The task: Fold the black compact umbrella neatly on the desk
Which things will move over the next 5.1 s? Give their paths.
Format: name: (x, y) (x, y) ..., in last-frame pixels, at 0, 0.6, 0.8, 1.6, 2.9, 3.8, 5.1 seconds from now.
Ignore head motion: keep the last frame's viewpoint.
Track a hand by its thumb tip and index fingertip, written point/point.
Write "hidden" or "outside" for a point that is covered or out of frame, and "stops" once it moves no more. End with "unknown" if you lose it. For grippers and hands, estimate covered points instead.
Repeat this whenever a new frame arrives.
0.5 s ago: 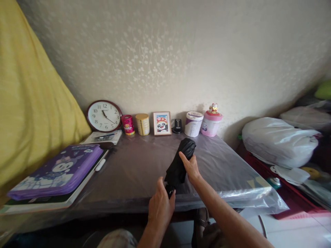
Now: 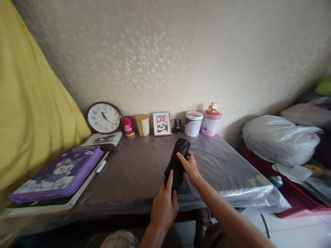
black compact umbrella: (176, 166) (171, 165) (171, 166) (169, 174) (162, 169) (183, 163) (168, 169)
left hand: (173, 191)/(171, 172) (169, 183)/(161, 170) (164, 181)/(163, 185) (158, 194)/(146, 174) (152, 192)/(149, 184) (169, 189)/(156, 186) (164, 191)/(158, 188)

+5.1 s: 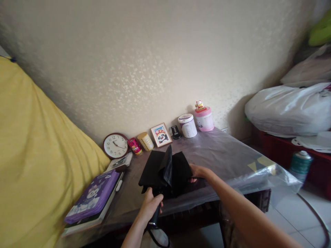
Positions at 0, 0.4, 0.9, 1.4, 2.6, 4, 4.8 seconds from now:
black compact umbrella: (165, 174) (169, 176) (173, 176) (173, 176) (176, 180) (180, 180) (174, 179)
left hand: (164, 194)/(159, 192) (167, 195)/(164, 193) (170, 204)/(163, 190) (171, 201)/(159, 190) (169, 208)/(165, 189) unknown
right hand: (187, 177)/(187, 181) (198, 174)/(196, 177) (202, 172)/(201, 173) (203, 166)/(201, 167) (174, 169)/(171, 169) (168, 153)/(168, 152) (166, 153)/(170, 156)

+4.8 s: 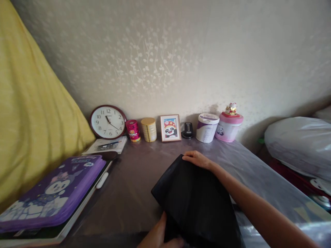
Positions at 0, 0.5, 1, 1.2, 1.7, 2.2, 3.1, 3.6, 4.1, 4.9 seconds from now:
left hand: (182, 241)/(178, 203) (180, 232)/(174, 203) (180, 224)/(164, 199) (180, 225)/(160, 195) (179, 224)/(170, 200) unknown
right hand: (183, 157)/(186, 162) (184, 160)/(182, 159) (176, 188)/(171, 185) (180, 171)/(178, 170) (222, 165)/(208, 159) (213, 169)/(207, 166) (183, 157)/(184, 156) (179, 159)/(179, 159) (177, 160)/(177, 161) (175, 180)/(171, 179)

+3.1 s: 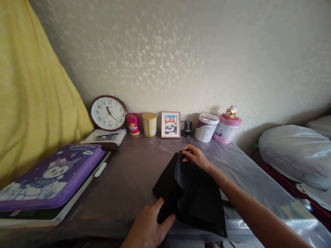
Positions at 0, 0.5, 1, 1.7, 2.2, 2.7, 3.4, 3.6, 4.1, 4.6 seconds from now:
left hand: (171, 214)/(169, 209) (170, 215)/(165, 201) (172, 224)/(169, 186) (172, 221)/(166, 190) (171, 220)/(165, 190) (170, 218)/(164, 189) (170, 216)/(163, 189) (170, 216)/(163, 189) (170, 214)/(161, 191) (168, 215)/(154, 182)
right hand: (182, 152)/(183, 152) (178, 155)/(178, 155) (176, 156)/(175, 156) (173, 173)/(169, 173) (194, 151)/(191, 153) (207, 166)/(200, 157) (193, 157)/(189, 154) (186, 154)/(186, 153) (177, 155)/(177, 157) (175, 156)/(175, 158)

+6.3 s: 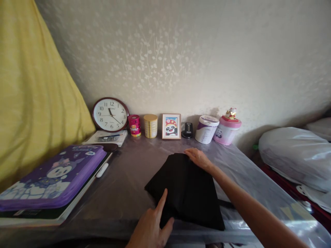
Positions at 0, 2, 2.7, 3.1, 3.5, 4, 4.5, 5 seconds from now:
left hand: (171, 215)/(164, 190) (169, 212)/(162, 188) (166, 214)/(158, 193) (169, 224)/(171, 190) (169, 220)/(168, 190) (169, 219)/(163, 190) stops
right hand: (186, 153)/(183, 154) (182, 154)/(182, 153) (175, 156)/(174, 157) (172, 157)/(172, 157) (177, 157)/(175, 159) (170, 160)/(167, 159) (189, 152)/(188, 155) (202, 168)/(195, 163)

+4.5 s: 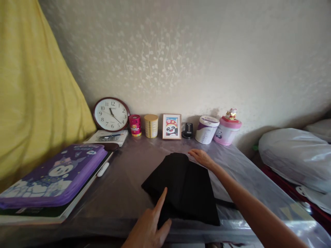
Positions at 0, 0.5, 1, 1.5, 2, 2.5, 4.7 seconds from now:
left hand: (170, 217)/(163, 190) (168, 217)/(164, 188) (165, 216)/(162, 188) (165, 218)/(162, 189) (166, 221)/(162, 192) (165, 216)/(159, 197) (168, 223)/(163, 190)
right hand: (189, 152)/(188, 156) (202, 169)/(195, 164) (200, 170)/(194, 167) (193, 162)/(189, 160) (177, 159)/(178, 160) (175, 159)/(176, 160) (172, 156)/(172, 156)

